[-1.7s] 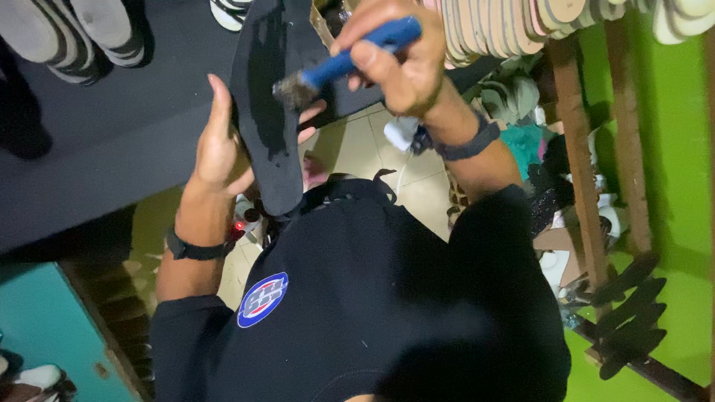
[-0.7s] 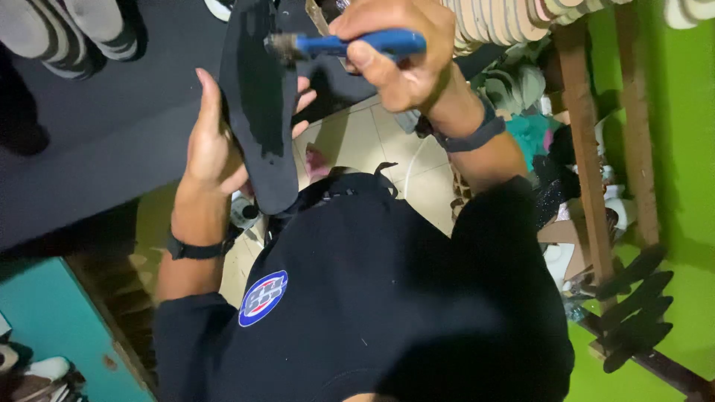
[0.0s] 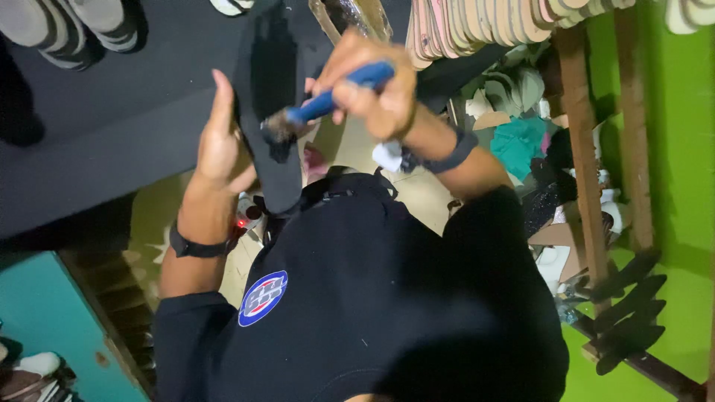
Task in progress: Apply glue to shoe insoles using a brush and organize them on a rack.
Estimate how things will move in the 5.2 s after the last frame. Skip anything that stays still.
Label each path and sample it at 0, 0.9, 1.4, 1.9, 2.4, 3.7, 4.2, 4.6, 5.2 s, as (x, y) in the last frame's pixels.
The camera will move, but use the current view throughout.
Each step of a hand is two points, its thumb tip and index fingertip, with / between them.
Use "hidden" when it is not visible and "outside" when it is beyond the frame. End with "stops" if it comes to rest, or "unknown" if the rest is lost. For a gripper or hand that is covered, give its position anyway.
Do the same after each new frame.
black insole: (268, 98) (265, 102) (235, 98) (245, 102) (234, 86) (238, 77) (236, 78) (218, 69) (226, 80)
blue-handled glue brush: (326, 100) (312, 103) (265, 168) (309, 128) (274, 196) (313, 88) (300, 147) (276, 162) (276, 107)
left hand: (214, 75)/(296, 73) (212, 89)/(294, 93) (170, 87)/(255, 67) (174, 88)/(267, 66) (182, 79)/(248, 52) (193, 85)/(262, 64) (184, 85)/(253, 49) (166, 81)/(229, 41) (176, 87)/(236, 50)
right hand: (341, 83)/(329, 84) (333, 87)/(321, 81) (272, 205)/(276, 192) (329, 117)/(318, 111) (282, 226)/(286, 216) (332, 97)/(326, 79) (317, 151)/(306, 142) (290, 199)/(294, 186) (299, 132)/(292, 115)

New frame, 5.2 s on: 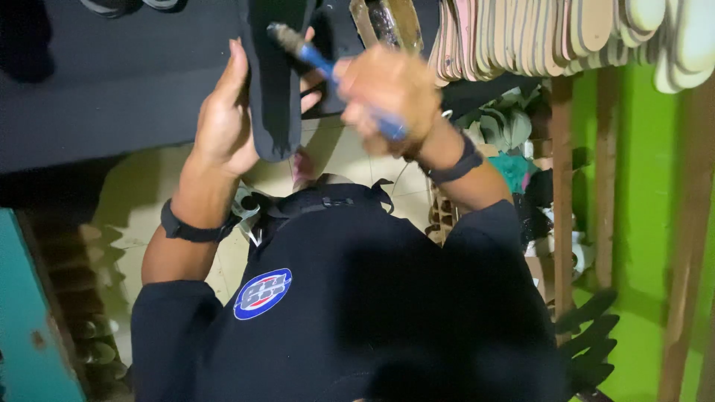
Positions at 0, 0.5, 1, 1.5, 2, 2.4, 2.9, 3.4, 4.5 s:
black insole: (276, 50) (263, 53) (176, 21) outside outside outside (65, 15) (134, 27) (240, 43)
blue-handled glue brush: (335, 76) (324, 99) (200, 146) outside (61, 110) outside (83, 97) (189, 183) (292, 124)
left hand: (230, 45)/(290, 25) (213, 50)/(267, 24) (119, 3)/outside outside outside outside (9, 35)/(71, 2) (71, 24)/outside (197, 61)/(221, 22)
right hand: (350, 105)/(348, 87) (345, 92)/(336, 83) (206, 188)/(209, 170) (134, 15)/outside (75, 122)/(86, 115) (21, 51)/(58, 33) (111, 98)/(107, 87) (211, 224)/(209, 206) (303, 164)/(308, 148)

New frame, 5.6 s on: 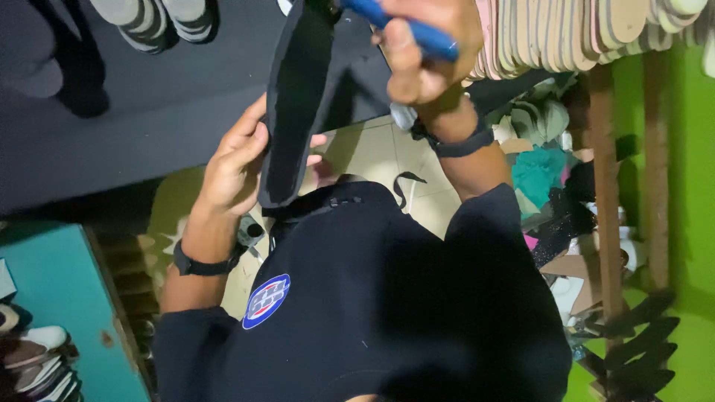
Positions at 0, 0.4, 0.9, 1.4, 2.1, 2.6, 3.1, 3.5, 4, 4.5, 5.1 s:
black insole: (297, 95) (280, 86) (284, 92) (203, 72) (50, 13) (133, 33) (368, 99) (618, 224) (669, 320) (647, 355) (628, 289)
blue-handled glue brush: (385, 17) (309, 166) (346, 105) (275, 194) (421, 38) (409, 52) (419, 73) stops
left hand: (261, 123)/(283, 87) (242, 113)/(261, 71) (246, 113)/(267, 70) (164, 71)/(177, 26) (24, 80)/(45, 56) (89, 75)/(112, 48) (314, 105)/(335, 70) (580, 219)/(589, 182) (652, 317)/(656, 294) (649, 337)/(647, 337) (618, 274)/(625, 267)
right hand: (402, 25)/(397, 5) (313, 198)/(315, 184) (371, 99)/(361, 88) (285, 220)/(282, 206) (421, 52)/(423, 39) (393, 84)/(414, 53) (451, 194)/(459, 184) (529, 284)/(552, 263) (576, 342)/(598, 335) (608, 358)/(612, 348) (594, 311)/(600, 308)

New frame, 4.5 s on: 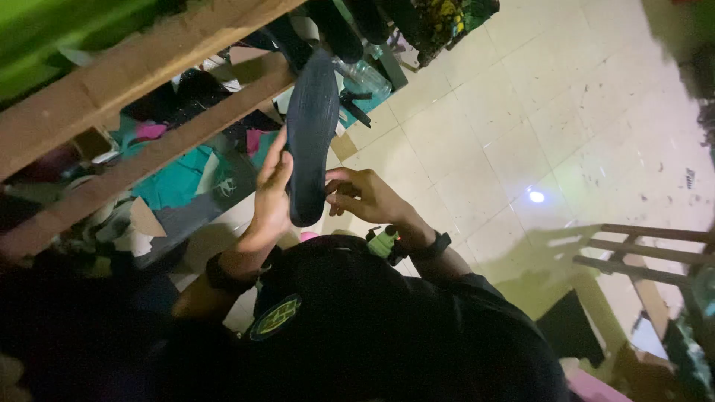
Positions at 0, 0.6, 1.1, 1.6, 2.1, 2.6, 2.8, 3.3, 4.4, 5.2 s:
black insole: (312, 134) (249, 79) (242, 48) (232, 49) (255, 50) stops
left hand: (287, 153)/(291, 124) (235, 96)/(222, 80) (221, 85)/(215, 83) (201, 113)/(196, 113) (199, 211)/(188, 195) outside outside outside outside outside
right hand: (329, 198)/(318, 179) (292, 133)/(287, 110) (302, 111)/(295, 77) (302, 105)/(292, 67) (302, 149)/(285, 136) (264, 312)/(244, 310) (259, 386)/(240, 388) outside outside outside

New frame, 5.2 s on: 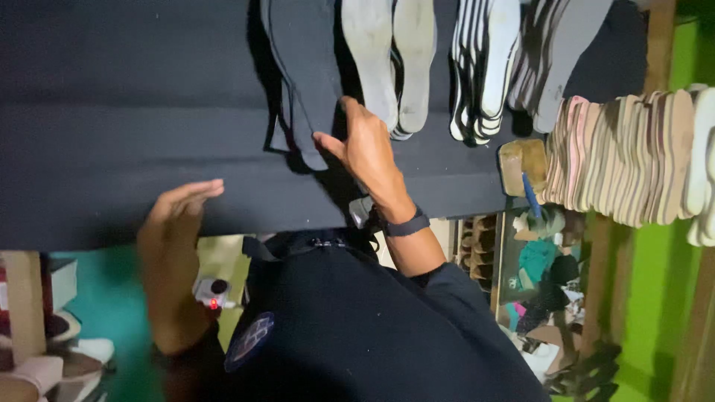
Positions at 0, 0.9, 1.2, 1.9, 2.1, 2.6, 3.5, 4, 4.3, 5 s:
blue-handled glue brush: (528, 190) (528, 190) (528, 190) (537, 182) (546, 183) (569, 189) (594, 178) (566, 203) (579, 199) (625, 188)
black insole: (304, 61) (384, 132) (486, 159) (522, 179) (516, 180) (512, 182) (536, 189) (539, 193) (539, 190) (549, 200)
left hand: (194, 193)/(206, 185) (363, 183)/(364, 156) (465, 165)/(461, 146) (512, 184)/(510, 176) (505, 189)/(504, 180) (498, 166)/(507, 169) (521, 177)/(529, 180) (519, 177)/(532, 183) (523, 176)/(532, 179) (534, 188)/(540, 190)
right hand: (316, 135)/(343, 99) (418, 202)/(427, 161) (488, 238)/(502, 198) (535, 201)/(541, 186) (547, 193)/(556, 183) (585, 195)/(588, 186) (603, 186)/(610, 175) (584, 205)/(581, 198) (583, 212)/(593, 206) (640, 197)/(645, 187)

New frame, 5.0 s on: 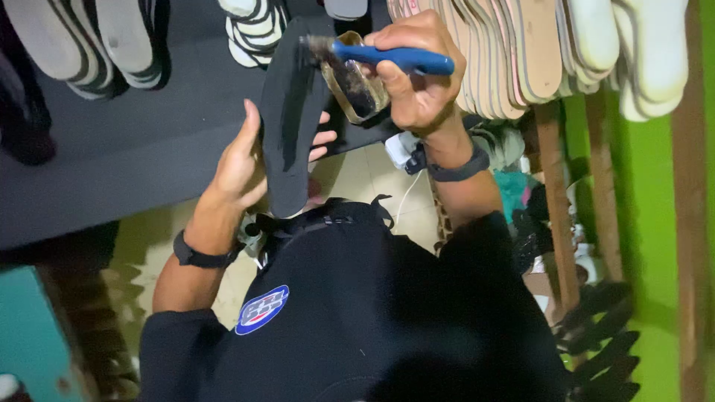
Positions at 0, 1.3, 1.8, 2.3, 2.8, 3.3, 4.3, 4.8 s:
blue-handled glue brush: (374, 56) (333, 190) (351, 108) (310, 142) (247, 206) (351, 125) (352, 183) (379, 165)
black insole: (290, 114) (282, 109) (288, 126) (254, 138) (232, 120) (269, 145) (300, 131) (324, 123)
left hand: (246, 101)/(313, 104) (236, 95)/(301, 91) (253, 119)/(303, 110) (211, 129)/(277, 137) (178, 113)/(251, 105) (218, 133)/(289, 130) (258, 117)/(325, 115) (274, 116)/(340, 134)
right hand: (381, 62)/(383, 41) (327, 204)/(329, 190) (351, 126)/(358, 106) (322, 141)/(316, 126) (249, 221)/(248, 206) (354, 128)/(357, 112) (334, 208)/(348, 195) (388, 172)/(391, 152)

